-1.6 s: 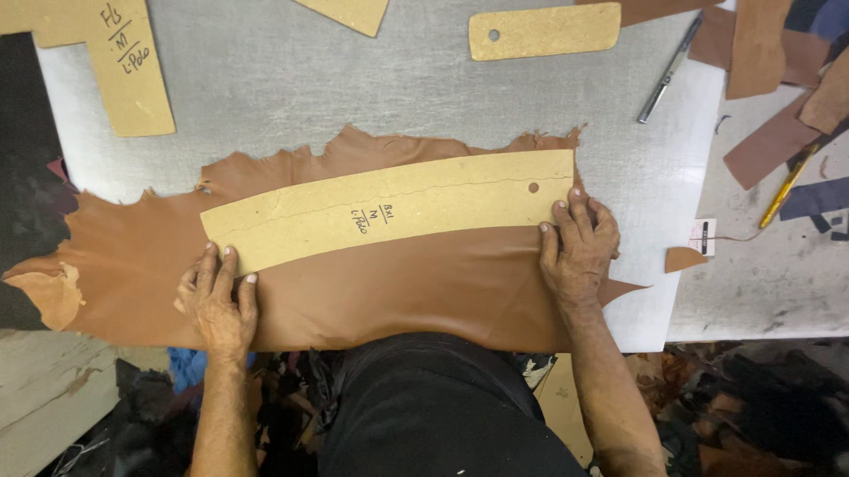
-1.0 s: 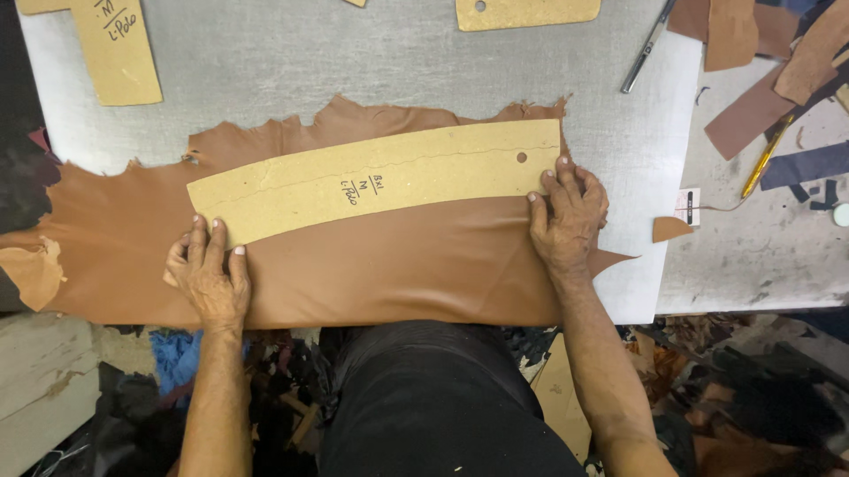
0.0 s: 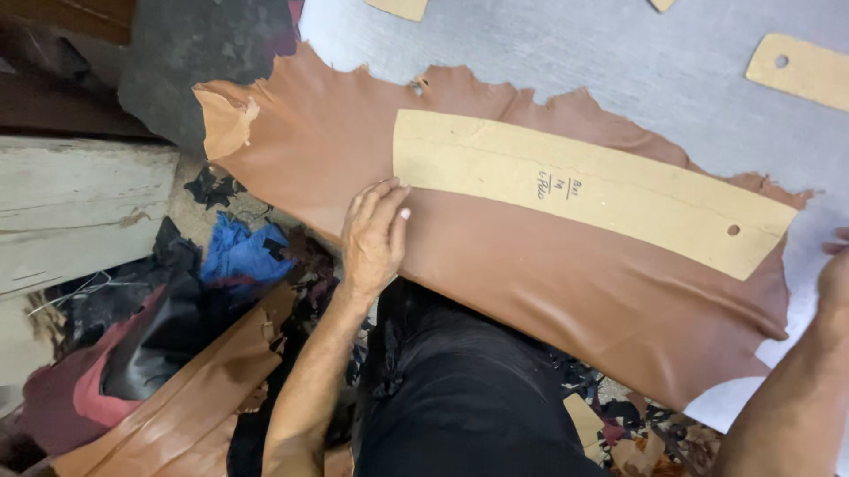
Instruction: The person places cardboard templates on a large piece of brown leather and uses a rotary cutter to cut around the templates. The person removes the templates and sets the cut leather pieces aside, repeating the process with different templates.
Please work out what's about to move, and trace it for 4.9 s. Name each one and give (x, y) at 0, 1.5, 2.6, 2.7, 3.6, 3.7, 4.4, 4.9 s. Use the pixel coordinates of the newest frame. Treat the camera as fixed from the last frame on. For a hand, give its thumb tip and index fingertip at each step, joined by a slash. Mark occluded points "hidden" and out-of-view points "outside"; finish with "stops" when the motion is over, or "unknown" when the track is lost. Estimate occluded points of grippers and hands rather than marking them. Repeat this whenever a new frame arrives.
metal cutting knife: hidden (790, 248) (729, 337) (737, 357) (415, 220) (416, 251) (517, 236) (749, 320)
left hand: (411, 214)/(411, 191) (466, 214)/(461, 175) (710, 278)/(750, 234) (677, 265)/(704, 241) (498, 170)/(496, 155) (495, 172)/(502, 158) (418, 156)/(495, 163) (384, 176)/(440, 153)

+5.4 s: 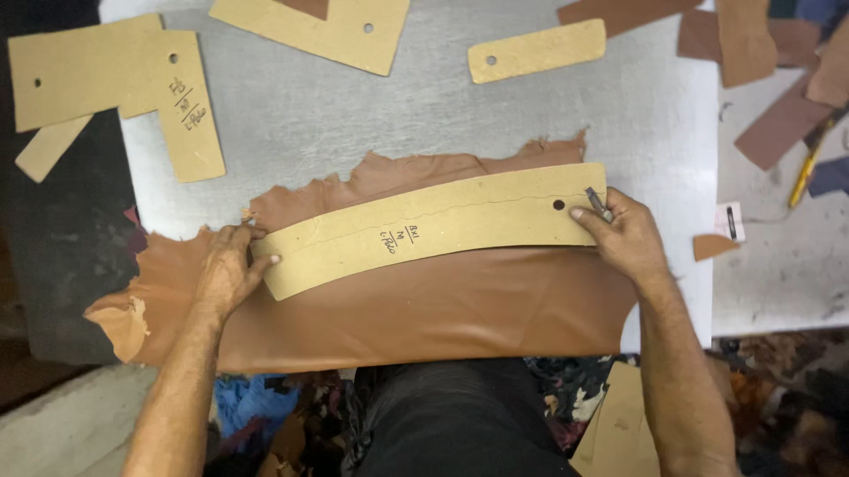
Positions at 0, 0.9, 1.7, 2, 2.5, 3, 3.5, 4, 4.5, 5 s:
long curved cardboard template: (427, 221) (618, 459) hidden hidden hidden hidden hidden hidden hidden hidden
metal cutting knife: (598, 204) hidden (371, 135) (270, 72) (333, 107) (581, 179) (333, 230) (323, 229) (324, 229) (498, 153)
curved cut leather panel: hidden (425, 227) (399, 227) (399, 227) (399, 227) (399, 227) (399, 227) (399, 227) (399, 227) (378, 245)
left hand: (276, 262)/(259, 234) (266, 262)/(262, 258) (362, 287)/(338, 247) (363, 289)/(340, 249) (311, 287)/(289, 271) (285, 302)/(264, 286) (290, 280)/(254, 271) (292, 285)/(256, 276) (293, 285)/(256, 277) (284, 289)/(274, 300)
right hand: (586, 214)/(589, 204) (632, 445)/(638, 439) (384, 133)/(384, 131) (287, 59)/(279, 58) (354, 130)/(339, 99) (569, 193)/(590, 187) (361, 226)/(339, 224) (355, 223)/(328, 222) (357, 223)/(328, 221) (491, 162)/(493, 139)

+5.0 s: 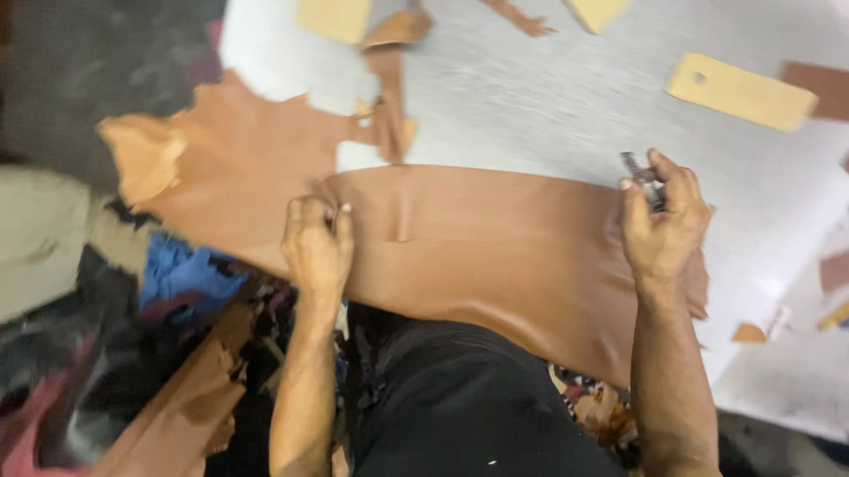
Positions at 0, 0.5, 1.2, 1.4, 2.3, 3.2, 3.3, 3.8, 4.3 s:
large brown leather hide: (405, 276) (405, 276) (405, 276) (405, 276) (431, 257) (378, 257) (384, 262) (422, 206) (401, 200)
metal cutting knife: (642, 180) (701, 267) (669, 266) (657, 267) (665, 251) (684, 296) (685, 306) (753, 196) (668, 334)
curved cut leather panel: (471, 209) (561, 215) (762, 137) outside outside stops
left hand: (347, 207)/(333, 214) (597, 263)/(601, 237) (835, 107)/(836, 68) outside outside (306, 129)/(279, 144) (290, 129)/(267, 152) outside (261, 189)/(211, 175)
right hand: (629, 184)/(646, 163) (702, 266)/(705, 260) (677, 268)/(683, 255) (666, 267)/(669, 257) (653, 257)/(685, 253) (680, 286)/(686, 294) (687, 293)/(688, 300) (737, 192)/(767, 191) (655, 323)/(666, 333)

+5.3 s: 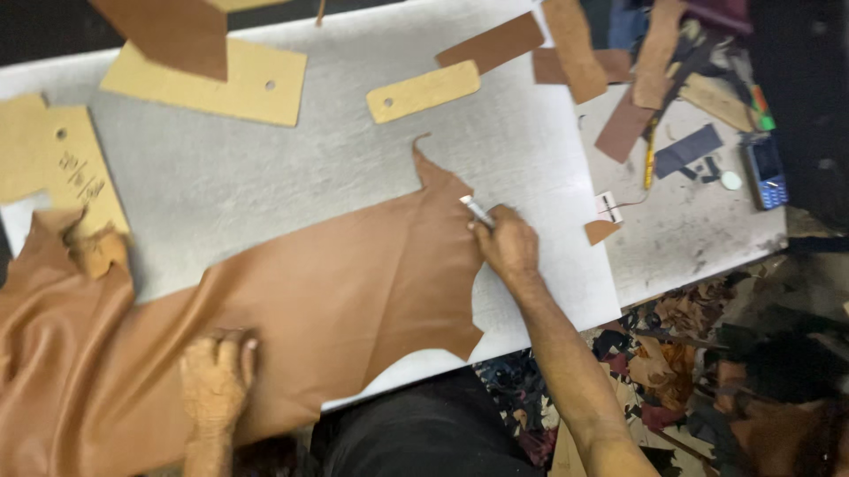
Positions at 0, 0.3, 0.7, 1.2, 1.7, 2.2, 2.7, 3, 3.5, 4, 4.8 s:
metal cutting knife: (479, 212) (571, 178) (394, 240) (465, 161) (466, 172) (449, 170) (435, 158) (476, 138) (506, 213) (529, 211) (469, 241)
long straight cardboard template: outside outside outside outside outside outside (224, 143) (227, 186) (120, 294) (169, 207) (377, 230)
thin leather offcut string: (321, 12) (321, 12) (321, 12) (321, 12) (321, 12) (321, 12) (284, 103) (275, 127) hidden hidden (357, 128)
left hand: (236, 346)/(220, 338) (190, 303)/(183, 284) (162, 296)/(144, 302) (239, 188)/(225, 179) (321, 104)/(287, 42) (186, 18)/(112, 0) (235, 97)/(188, 85) (238, 131)/(196, 117) (158, 322)/(122, 289) (206, 310)/(200, 288) (298, 289)/(290, 257)
right hand: (480, 225)/(494, 220) (562, 198)/(581, 181) (408, 233)/(398, 213) (464, 164)/(471, 153) (463, 168)/(468, 157) (451, 172)/(458, 160) (436, 159)/(449, 148) (460, 145)/(465, 146) (519, 223)/(520, 212) (531, 218)/(530, 218) (477, 233)/(471, 215)

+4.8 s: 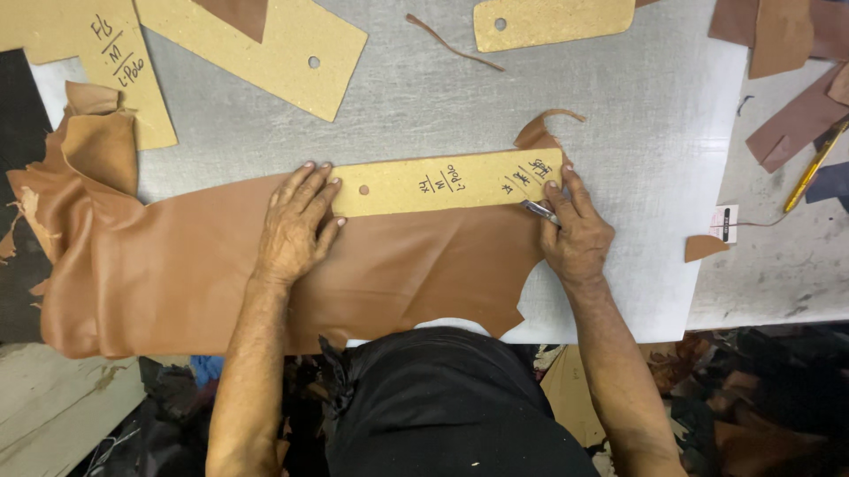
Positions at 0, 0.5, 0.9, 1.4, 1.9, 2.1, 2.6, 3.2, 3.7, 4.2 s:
metal cutting knife: (540, 211) (558, 211) (548, 165) (393, 155) (587, 174) (567, 169) (575, 248) (366, 212) (381, 241) (448, 212)
left hand: (343, 219)/(340, 183) (342, 219)/(336, 178) (468, 269)/(450, 209) (465, 252)/(447, 203) (520, 245)/(512, 189) (542, 231)/(548, 176) (501, 203)/(519, 185) (421, 169)/(438, 170) (414, 183)/(449, 165) (381, 179)/(438, 172)
right hand: (552, 202)/(552, 181) (552, 202)/(562, 181) (562, 174)/(554, 152) (431, 177)/(408, 148) (587, 190)/(589, 167) (563, 184)/(566, 164) (564, 271)/(570, 253) (359, 208)/(364, 201) (392, 254)/(383, 235) (488, 235)/(464, 205)

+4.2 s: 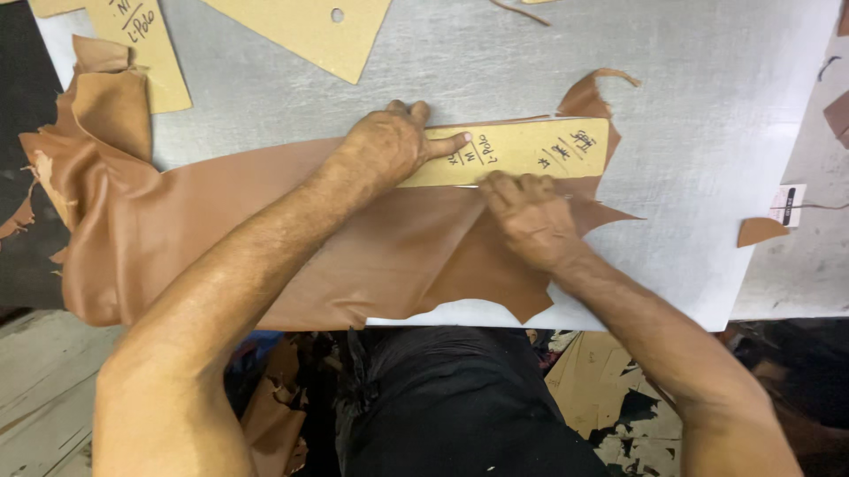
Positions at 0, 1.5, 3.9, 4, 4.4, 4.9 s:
metal cutting knife: (475, 186) (666, 10) hidden hidden (770, 111) (770, 111)
wide notched cardboard template: outside outside hidden (249, 184) (461, 225) (469, 225)
left hand: (404, 149)/(466, 142) (370, 125)/(363, 93) unknown
right hand: (517, 212)/(493, 179) (664, 42)/(678, 23) (572, 344)/(582, 335) (576, 337)/(583, 328) (569, 321)/(573, 307) (518, 311)/(529, 276)

